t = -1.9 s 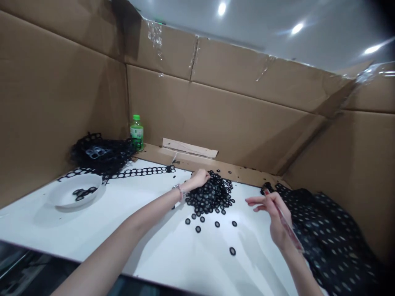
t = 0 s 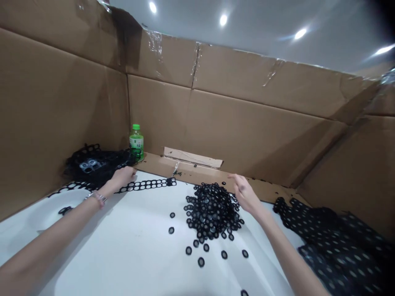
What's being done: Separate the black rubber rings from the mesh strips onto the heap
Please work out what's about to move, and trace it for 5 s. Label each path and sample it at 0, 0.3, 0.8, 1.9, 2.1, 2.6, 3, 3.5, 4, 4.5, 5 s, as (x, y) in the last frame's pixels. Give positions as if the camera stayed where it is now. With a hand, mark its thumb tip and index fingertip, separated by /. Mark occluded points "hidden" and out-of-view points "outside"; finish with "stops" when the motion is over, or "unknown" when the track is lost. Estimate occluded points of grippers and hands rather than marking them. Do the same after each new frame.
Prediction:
pink craft knife: (238, 187) (198, 161) (189, 163) outside outside outside outside outside outside (216, 271) (205, 281)
black rubber sheet of rings: hidden hidden hidden (388, 246) (388, 246) (379, 243) outside outside outside outside outside
empty black mesh strip: (145, 184) (148, 185) (134, 178) (141, 170) stops
left hand: (135, 176)/(137, 177) (150, 182)/(152, 182) (145, 182)/(142, 177) (199, 227)/(197, 197) (208, 255)/(213, 220) (227, 250)/(242, 247) (217, 240)/(235, 233) outside outside (173, 289)/outside (170, 282)/(158, 295)
right hand: (233, 183)/(226, 178) (199, 164)/(199, 161) (191, 165)/(193, 163) outside outside outside outside outside outside (226, 256)/(209, 263) (187, 267)/(197, 281)

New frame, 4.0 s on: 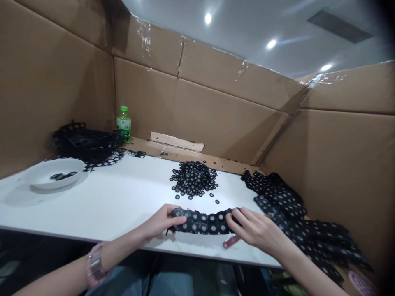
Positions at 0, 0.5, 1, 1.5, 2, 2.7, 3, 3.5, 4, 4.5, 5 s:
pink craft knife: (233, 240) (194, 193) (187, 207) (184, 213) (185, 215) (184, 232) (180, 242) (188, 231) (193, 242) (201, 226) (207, 207)
black rubber sheet of rings: (204, 222) (198, 229) (195, 229) (196, 229) (197, 228) (196, 224) (197, 224) (199, 225) (202, 227) (192, 219) (204, 209)
left hand: (189, 216)/(183, 219) (165, 213)/(158, 220) (162, 210)/(153, 219) (162, 212)/(155, 220) (161, 211)/(155, 219) (161, 210)/(163, 210) (157, 216)/(159, 215) (165, 212)/(164, 211) (175, 210)/(174, 203) (175, 204)/(169, 205) (179, 223)/(184, 213)
right hand: (231, 221)/(225, 219) (201, 184)/(190, 190) (174, 203)/(181, 208) (170, 208)/(176, 217) (167, 208)/(173, 217) (171, 216)/(180, 218) (173, 225)/(175, 238) (176, 211)/(186, 214) (177, 224)/(189, 224) (188, 216)/(204, 208) (189, 190)/(194, 188)

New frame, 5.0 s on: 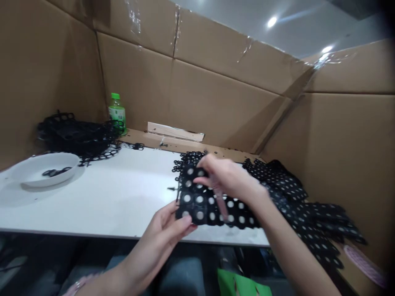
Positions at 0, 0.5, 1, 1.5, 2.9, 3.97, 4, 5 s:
pink craft knife: (220, 197) (200, 171) (188, 184) (185, 185) (187, 191) (191, 191) (190, 193) (190, 195)
black rubber sheet of rings: (215, 200) (193, 208) stops
left hand: (192, 216)/(194, 205) (157, 198)/(155, 196) (161, 198)/(162, 196) (158, 197)/(156, 193) (161, 206)/(161, 196) (159, 215)/(160, 201) (159, 215)/(159, 201) (160, 221)/(157, 205)
right hand: (199, 181)/(203, 179) (188, 163)/(182, 165) (176, 175)/(177, 183) (167, 188)/(175, 192) (169, 192)/(177, 196) (171, 193)/(180, 199) (170, 195)/(179, 201) (169, 198)/(179, 204)

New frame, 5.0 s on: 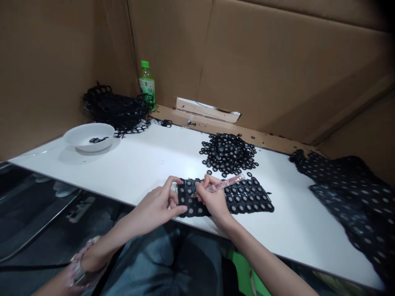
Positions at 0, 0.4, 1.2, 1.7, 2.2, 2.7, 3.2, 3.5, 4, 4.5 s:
pink craft knife: (222, 185) (216, 188) (207, 198) (217, 169) (220, 170) (212, 172) (220, 173) (218, 174) (227, 172) (222, 184)
left hand: (185, 205)/(182, 187) (180, 202)/(177, 190) (181, 201)/(171, 192) (189, 179)/(183, 175) (193, 179)/(189, 185) (192, 178)/(190, 185) (193, 189)/(190, 185) (192, 187)/(190, 184) (193, 184)/(192, 182) (189, 195)/(189, 182)
right hand: (196, 183)/(207, 191) (191, 193)/(202, 199) (187, 197)/(197, 204) (199, 165)/(206, 171) (201, 173)/(207, 176) (198, 175)/(204, 180) (200, 178)/(208, 182) (198, 179)/(207, 184) (204, 176)/(213, 181) (200, 186)/(208, 191)

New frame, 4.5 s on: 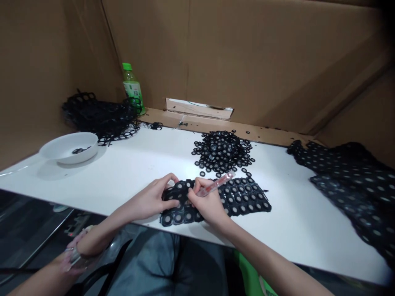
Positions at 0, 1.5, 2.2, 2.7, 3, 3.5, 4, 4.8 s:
pink craft knife: (214, 186) (210, 190) (207, 199) (216, 169) (213, 168) (214, 169) (218, 168) (209, 181)
left hand: (179, 201)/(178, 187) (178, 212)/(176, 184) (178, 208)/(174, 184) (185, 184)/(181, 182) (183, 186)/(183, 183) (185, 182)/(184, 186) (186, 178)/(185, 186) (186, 189)/(188, 185)
right hand: (190, 190)/(198, 196) (187, 201)/(198, 205) (184, 203)/(196, 209) (193, 171)/(202, 174) (194, 174)/(201, 175) (194, 175)/(201, 178) (195, 173)/(204, 177) (191, 185)/(199, 190)

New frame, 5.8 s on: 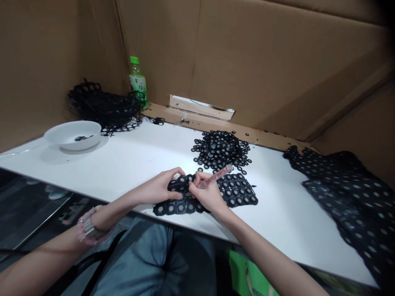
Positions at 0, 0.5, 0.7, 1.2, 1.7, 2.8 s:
pink craft knife: (213, 178) (214, 179) (217, 177) (218, 182) (212, 187) (215, 163)
left hand: (182, 195)/(186, 181) (183, 194)/(188, 181) (184, 197)/(187, 182) (183, 206)/(190, 183) (182, 203)/(187, 183) (187, 176)/(185, 179)
right hand: (191, 183)/(199, 188) (191, 184)/(200, 190) (194, 181)/(204, 185) (191, 188)/(203, 194) (190, 191)/(199, 197) (195, 168)/(202, 171)

